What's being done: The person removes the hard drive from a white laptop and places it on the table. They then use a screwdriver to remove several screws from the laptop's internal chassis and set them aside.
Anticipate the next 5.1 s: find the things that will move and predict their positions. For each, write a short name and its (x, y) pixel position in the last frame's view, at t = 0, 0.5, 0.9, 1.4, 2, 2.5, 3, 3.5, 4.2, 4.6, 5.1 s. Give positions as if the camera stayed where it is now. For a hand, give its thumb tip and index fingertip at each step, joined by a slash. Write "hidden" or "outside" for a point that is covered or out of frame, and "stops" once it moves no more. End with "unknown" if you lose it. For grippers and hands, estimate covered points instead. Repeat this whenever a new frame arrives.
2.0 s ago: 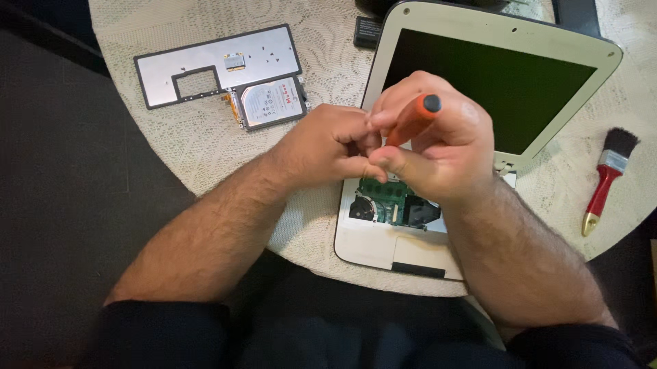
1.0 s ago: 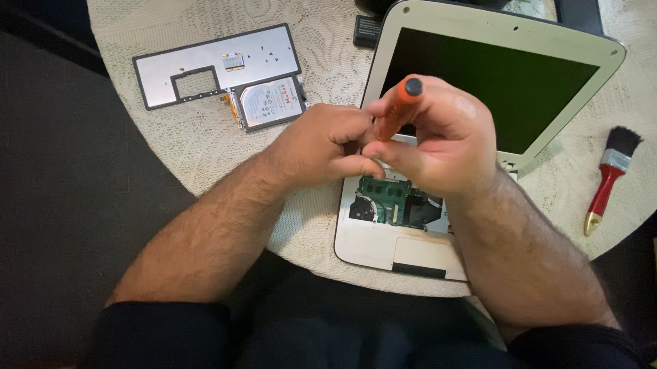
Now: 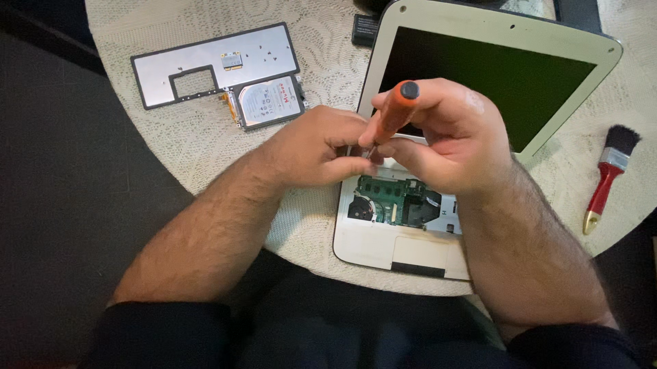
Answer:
orange-handled screwdriver: (391, 120) (400, 123) (398, 122) (401, 126) (400, 123) (393, 117) (412, 122) (446, 111) (407, 123) (407, 125) (412, 123)
left hand: (378, 171)/(377, 164) (383, 179)/(364, 162) (374, 168)/(374, 169) (382, 184)/(362, 160) (383, 169)/(359, 156) (371, 160)/(370, 161) (378, 167)/(363, 153) (351, 169)/(366, 164) (344, 170)/(359, 165) stops
right hand: (383, 148)/(392, 103) (371, 148)/(369, 126) (384, 145)/(373, 106) (373, 156)/(374, 132) (373, 157)/(364, 118) (381, 141)/(380, 125) (376, 148)/(369, 118) (401, 133)/(404, 94) (371, 146)/(370, 120) (372, 149)/(372, 121) (376, 145)/(373, 120)

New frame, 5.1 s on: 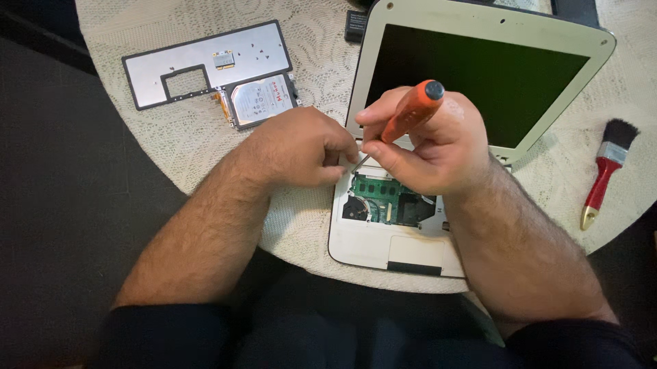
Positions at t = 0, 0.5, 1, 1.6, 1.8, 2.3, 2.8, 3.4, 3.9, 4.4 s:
orange-handled screwdriver: (403, 121) (404, 123) (395, 133) (397, 135) (386, 136) (391, 133) (397, 127) (401, 127) stops
left hand: (340, 171)/(355, 164) (339, 170)/(353, 163) (356, 166)/(352, 165) (372, 174)/(364, 166) (372, 182)/(354, 162) (370, 173)/(360, 166) (363, 167)/(348, 164) (367, 171)/(351, 160) (338, 163)/(354, 163) (337, 168)/(349, 168)
right hand: (368, 143)/(364, 118) (367, 144)/(363, 120) (363, 153)/(354, 116) (363, 167)/(361, 132) (365, 155)/(361, 123) (365, 163)/(361, 120) (373, 148)/(359, 114) (372, 148)/(357, 108) (389, 144)/(396, 61) (386, 143)/(390, 70)

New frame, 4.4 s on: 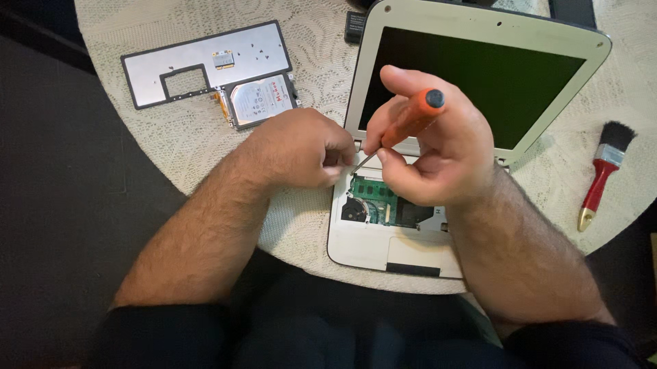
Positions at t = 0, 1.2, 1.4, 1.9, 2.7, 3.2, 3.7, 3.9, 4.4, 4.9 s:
orange-handled screwdriver: (404, 126) (404, 134) (403, 135) (401, 136) (402, 138) (398, 141) (398, 140) (399, 137) (401, 142) (424, 142)
right hand: (387, 144)/(391, 72) (383, 152)/(386, 109) (380, 153)/(388, 109) (381, 153)/(385, 112) (382, 155)/(385, 114) (379, 157)/(380, 118) (375, 155)/(380, 118) (374, 155)/(383, 115) (377, 154)/(385, 117) (389, 154)/(415, 110)

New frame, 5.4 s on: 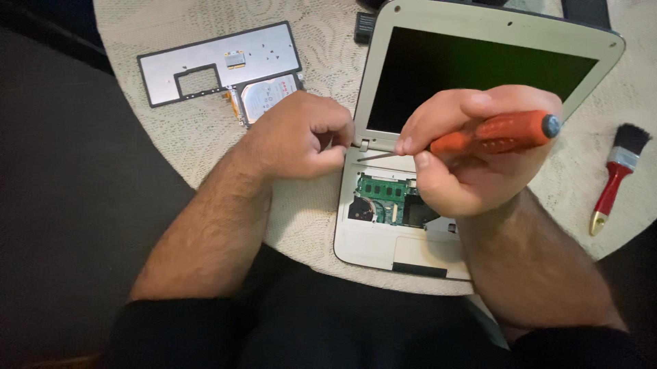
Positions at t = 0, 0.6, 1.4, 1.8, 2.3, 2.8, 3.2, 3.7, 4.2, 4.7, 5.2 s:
orange-handled screwdriver: (467, 140) (431, 144) (446, 138) (621, 215) outside (633, 287) (572, 246) (583, 243) (632, 289) (568, 232) (577, 228)
left hand: (338, 150)/(339, 152) (151, 56)/(158, 59) (161, 68)/(164, 66) (309, 208)/(306, 207) (317, 207)/(310, 201) (312, 203)/(305, 193) (315, 205)/(308, 195) (319, 212)/(316, 190) (342, 194)/(345, 161) (343, 198)/(357, 154) (346, 205)/(358, 156)
right hand: (420, 149)/(482, 107) (400, 149)/(420, 111) (413, 144)/(440, 104) (530, 210)/(554, 190) (649, 292)/outside (606, 266)/(601, 263) (545, 247)/(553, 230) (556, 235)/(560, 221) outside (623, 257)/(582, 226) (631, 247)/(575, 218)

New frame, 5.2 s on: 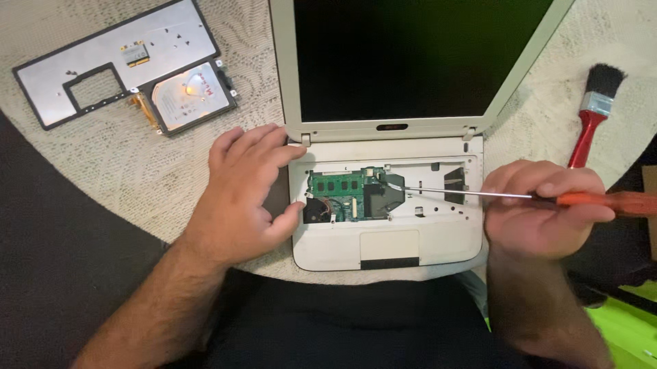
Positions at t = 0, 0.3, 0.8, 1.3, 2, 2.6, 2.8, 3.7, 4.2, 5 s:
orange-handled screwdriver: (549, 198) (540, 193) (531, 183) (529, 167) (551, 158) (557, 158) (562, 164) (567, 167) (562, 162) (646, 263)
left hand: (298, 207)/(301, 151) (301, 217)/(298, 143) (299, 217)/(296, 151) (305, 223)/(293, 153) (303, 218)/(304, 167) (300, 218)/(302, 169) (301, 215)/(299, 170) (299, 218)/(293, 161) (300, 221)/(302, 169) (299, 217)/(301, 164)
right hand: (607, 216)/(546, 186) (606, 208)/(546, 181) (589, 191)/(536, 171) (591, 164)/(533, 159) (608, 152)/(551, 148) (620, 166)/(567, 146) (622, 173)/(580, 151) (627, 177)/(583, 153) (635, 167)/(571, 149) outside/(603, 249)

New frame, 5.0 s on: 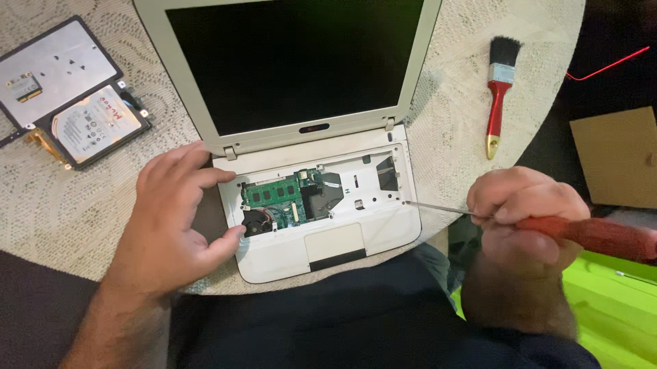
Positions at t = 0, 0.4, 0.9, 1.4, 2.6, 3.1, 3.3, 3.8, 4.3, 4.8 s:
orange-handled screwdriver: (534, 225) (531, 225) (529, 228) (509, 223) (512, 229) (512, 216) (515, 222) (518, 221) (506, 221) (501, 221)
left hand: (239, 232)/(231, 178) (238, 232)/(229, 177) (239, 232)/(229, 175) (238, 232)/(229, 175) (336, 268)/(344, 231) (448, 216)/(431, 214) (456, 229)/(439, 210) (451, 221)/(436, 216) (453, 229)/(429, 212) (431, 209)/(426, 218)
right hand: (543, 246)/(506, 216) (526, 234)/(497, 217) (525, 248)/(489, 220) (443, 222)/(462, 204) (488, 229)/(484, 217) (485, 246)/(492, 208) (456, 230)/(475, 208) (466, 225)/(462, 221) (446, 226)/(471, 207) (462, 222)/(489, 192)

